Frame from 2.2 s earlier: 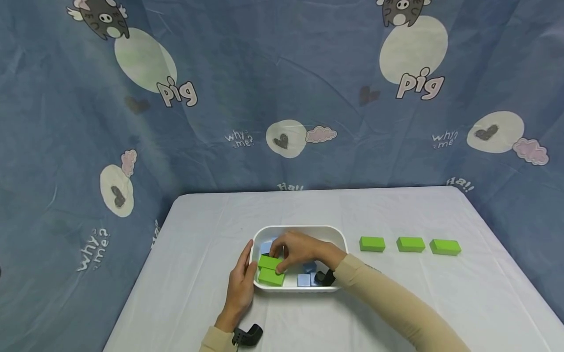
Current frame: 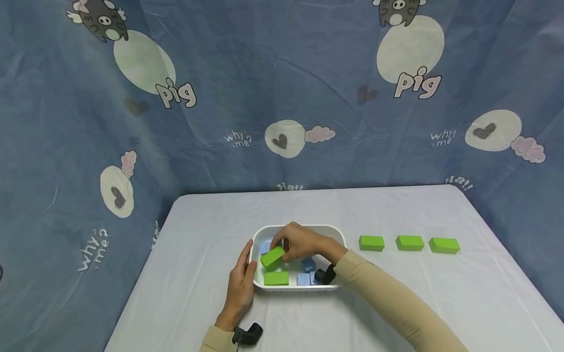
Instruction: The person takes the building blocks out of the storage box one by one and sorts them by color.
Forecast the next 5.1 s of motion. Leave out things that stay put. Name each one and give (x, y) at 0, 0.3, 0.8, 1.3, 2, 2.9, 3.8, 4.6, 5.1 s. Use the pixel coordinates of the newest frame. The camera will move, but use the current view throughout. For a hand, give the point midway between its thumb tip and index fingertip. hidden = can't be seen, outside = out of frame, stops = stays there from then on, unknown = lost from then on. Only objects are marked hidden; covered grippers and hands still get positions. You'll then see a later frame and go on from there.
green rectangular block: (273, 257) (278, 253) (306, 229) (346, 220) (400, 219) (469, 238) (481, 248) stops
right hand: (268, 254) (273, 248) (303, 227) (342, 220) (395, 219) (464, 239) (479, 249) (430, 219) (390, 212)

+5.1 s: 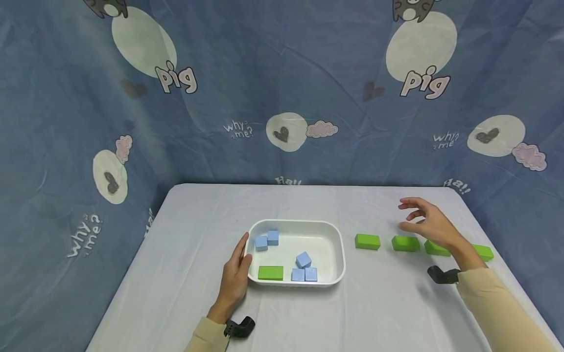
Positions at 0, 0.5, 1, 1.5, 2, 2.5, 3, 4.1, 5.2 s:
light blue cube: (303, 260) (303, 260) (303, 260) (303, 260) (303, 260) (303, 260) (303, 259) (295, 251) (337, 204)
right hand: (389, 212) (350, 211) (320, 212) (291, 223) (281, 224) (285, 246) (293, 258) (288, 252) (326, 205)

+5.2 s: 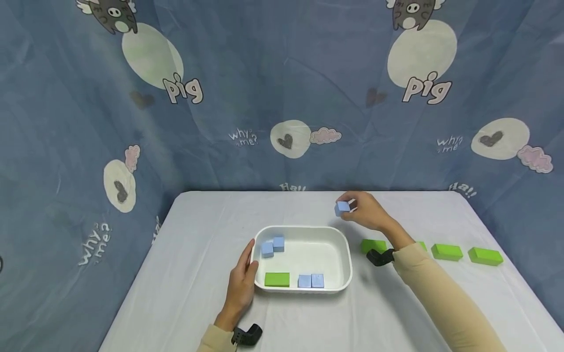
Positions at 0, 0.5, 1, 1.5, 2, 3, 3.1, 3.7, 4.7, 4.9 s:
light blue cube: (342, 208) (365, 219) (369, 225) (367, 227) stops
right hand: (330, 209) (353, 219) (358, 224) (355, 223) (349, 213) (300, 210) (298, 211) (276, 225) (265, 244) (264, 248)

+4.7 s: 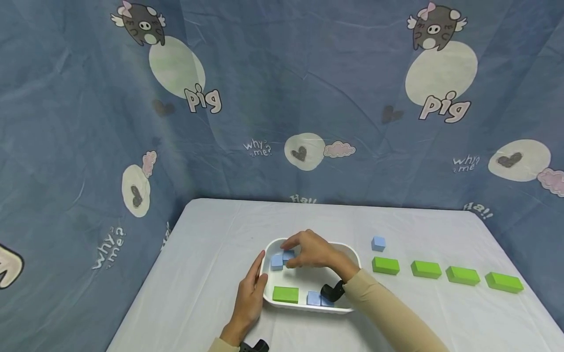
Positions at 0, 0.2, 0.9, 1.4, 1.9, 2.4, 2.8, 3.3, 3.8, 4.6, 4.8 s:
light blue cube: (288, 256) (289, 258) (290, 262) (293, 262) (308, 248) (332, 232) (350, 228) (376, 227) (397, 233) (403, 244) (402, 246)
right hand: (275, 255) (274, 259) (280, 262) (283, 260) (297, 249) (320, 233) (338, 228) (363, 226) (383, 231) (390, 244) (389, 246)

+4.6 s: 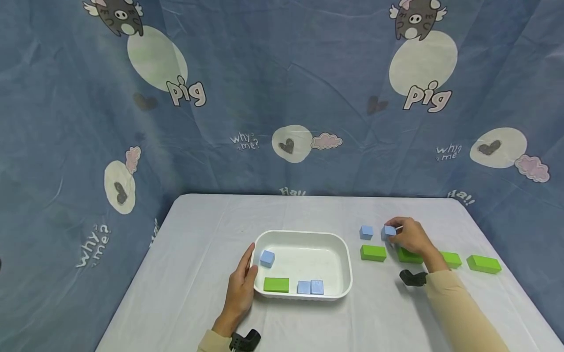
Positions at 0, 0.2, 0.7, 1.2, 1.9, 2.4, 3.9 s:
right hand: (377, 233) (376, 235) (373, 222) (358, 213) (327, 209) (312, 210) (268, 230)

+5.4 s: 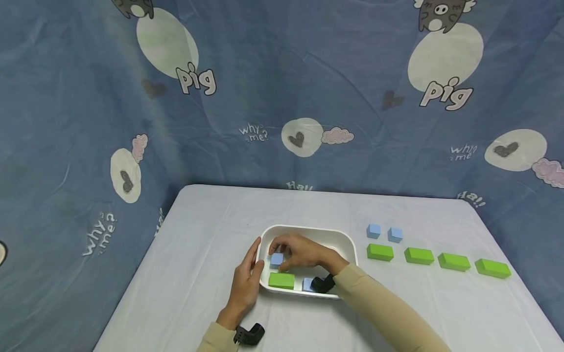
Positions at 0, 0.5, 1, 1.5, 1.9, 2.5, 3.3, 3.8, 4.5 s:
light blue cube: (277, 260) (281, 256) (279, 250) (305, 222) (333, 218) (359, 214) (396, 218) (411, 225) (420, 234)
right hand: (266, 261) (271, 257) (269, 251) (293, 225) (321, 218) (348, 216) (383, 217) (398, 223) (407, 232)

